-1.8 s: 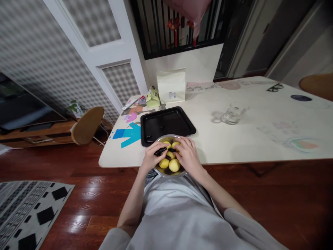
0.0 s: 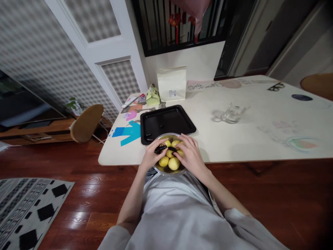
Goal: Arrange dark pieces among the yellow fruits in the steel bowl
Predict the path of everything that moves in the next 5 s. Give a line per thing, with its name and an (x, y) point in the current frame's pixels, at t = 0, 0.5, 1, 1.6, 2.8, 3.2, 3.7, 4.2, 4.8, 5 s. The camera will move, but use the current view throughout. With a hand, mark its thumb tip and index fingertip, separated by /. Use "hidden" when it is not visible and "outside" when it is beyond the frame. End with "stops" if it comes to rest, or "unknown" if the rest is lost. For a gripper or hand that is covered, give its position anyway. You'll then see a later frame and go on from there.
left hand: (167, 149)/(168, 140) (168, 151)/(169, 141) (167, 149)/(170, 140) (164, 145)/(168, 139) (166, 151)/(168, 138) (168, 150)/(166, 143) (165, 146)/(166, 142) (168, 149)/(166, 142) (170, 156)/(168, 141) (171, 157)/(169, 141)
right hand: (177, 151)/(174, 149) (171, 150)/(165, 148) (173, 149)/(169, 148) (173, 150)/(165, 149) (167, 149)/(161, 146) (174, 146)/(170, 145) (176, 155)/(174, 156) (176, 158)/(174, 156) (168, 154)/(161, 152) (166, 154)/(162, 154)

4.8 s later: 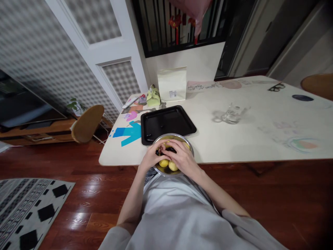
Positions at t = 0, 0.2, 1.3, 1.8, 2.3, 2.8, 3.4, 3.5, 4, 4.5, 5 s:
bunch of dark oblong pieces: (159, 151) (159, 151) (158, 153) (162, 157) (161, 156) (167, 155) (169, 153) (169, 153) (169, 151) (172, 153) (172, 153)
left hand: (171, 156)/(168, 141) (171, 157)/(169, 142) (156, 146)/(163, 137) (153, 150)/(163, 141) (151, 145)/(161, 144) (147, 144)/(158, 146) (150, 143)/(160, 145) (150, 144)/(160, 146) (147, 147)/(160, 147) (150, 145)/(159, 145) (149, 139)/(155, 139)
right hand: (168, 154)/(161, 153) (166, 154)/(162, 154) (176, 155)/(171, 154) (165, 161)/(161, 159) (162, 161)/(160, 161) (172, 152)/(168, 150) (176, 153)/(172, 152) (175, 154)/(172, 154) (162, 165)/(157, 162) (179, 149)/(176, 148) (179, 151)/(176, 153)

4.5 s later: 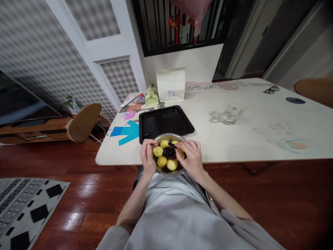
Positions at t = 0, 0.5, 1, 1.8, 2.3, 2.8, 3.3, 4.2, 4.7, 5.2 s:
left hand: (148, 145)/(157, 144) (148, 139)/(153, 139) (152, 136)/(155, 131) (158, 126)/(159, 124) (161, 128)/(162, 125) (167, 146)/(171, 140) (165, 149)/(166, 146) (162, 148)/(165, 146) (162, 149)/(165, 146) (164, 152)/(167, 150)
right hand: (177, 149)/(174, 148) (176, 151)/(173, 153) (177, 150)/(174, 152) (177, 150)/(174, 152) (178, 150)/(175, 151) (176, 149)/(172, 144) (177, 145)/(173, 144) (178, 149)/(175, 151) (175, 150)/(171, 147) (170, 148)/(166, 147)

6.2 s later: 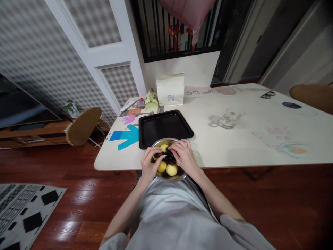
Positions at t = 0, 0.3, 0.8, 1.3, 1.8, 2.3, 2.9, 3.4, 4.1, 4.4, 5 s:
bunch of dark oblong pieces: (169, 157) (170, 156) (170, 156) (170, 156) (170, 156) (171, 158) (173, 158) (173, 157) (167, 151) (153, 132) (149, 137)
left hand: (164, 155)/(162, 153) (164, 154)/(161, 154) (164, 154)/(163, 154) (163, 154)/(164, 153) (173, 171)/(171, 148) (178, 167)/(176, 150) (177, 163)/(177, 156) (179, 164)/(177, 156) (175, 154)/(174, 150) (161, 133)/(158, 132) (153, 137)/(152, 136)
right hand: (172, 149)/(168, 151) (175, 149)/(170, 150) (179, 153)/(174, 153) (180, 153)/(175, 152) (185, 154)/(179, 154) stops

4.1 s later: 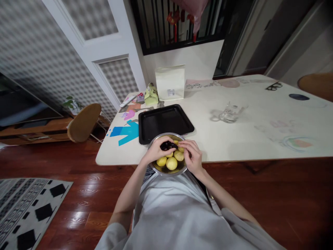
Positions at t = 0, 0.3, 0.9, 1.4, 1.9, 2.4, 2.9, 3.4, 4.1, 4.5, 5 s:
steel bowl: (168, 154) (168, 154) (168, 154) (168, 154) (170, 155) (169, 154) (179, 120) (175, 111) (173, 108) (176, 105) (186, 98)
bunch of dark oblong pieces: (167, 146) (153, 127) (150, 132) (147, 134) stops
pile of yellow fruits: (170, 157) (170, 157) (170, 157) (170, 157) (168, 154) (168, 153) (178, 120) (175, 112) (172, 116) (174, 118) (176, 119)
left hand: (175, 149)/(173, 145) (160, 128)/(158, 127) (153, 132)/(153, 132) (166, 154)/(164, 147) (161, 144)/(162, 139) (152, 132)/(153, 129) (165, 133)/(165, 134) (177, 122)/(166, 110) (180, 127)/(163, 109) (180, 129)/(167, 111) (179, 126)/(167, 110)
right hand: (185, 149)/(178, 148) (185, 149)/(178, 149) (184, 149)/(178, 149) (184, 149)/(177, 149) (187, 146)/(184, 141) (186, 151)/(183, 150) (194, 118)/(192, 117) (186, 110)/(185, 105) (181, 112)/(180, 101) (184, 111)/(181, 100) (199, 106)/(197, 96)

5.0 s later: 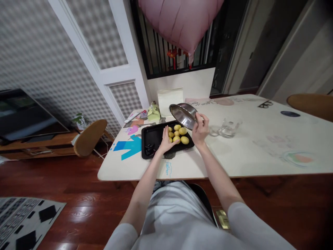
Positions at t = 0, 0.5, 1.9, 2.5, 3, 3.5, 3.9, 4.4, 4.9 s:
steel bowl: (185, 115) (173, 160) (168, 169) stops
yellow fruit: hidden (167, 139) (167, 139) (167, 139) (169, 140) (165, 139) (167, 160) stops
left hand: (180, 140)/(168, 125) (148, 145)/(148, 138) (153, 160)/(160, 163) (152, 159)/(160, 163) (169, 143)/(170, 139) (166, 144)/(167, 137) (167, 165)/(169, 159) stops
right hand: (197, 122)/(195, 113) (186, 150)/(183, 147) (176, 163)/(172, 156) (177, 167)/(170, 161) (175, 170)/(169, 163) (176, 170)/(169, 162) (176, 170)/(169, 162) (176, 170)/(170, 162) (181, 143)/(173, 140)

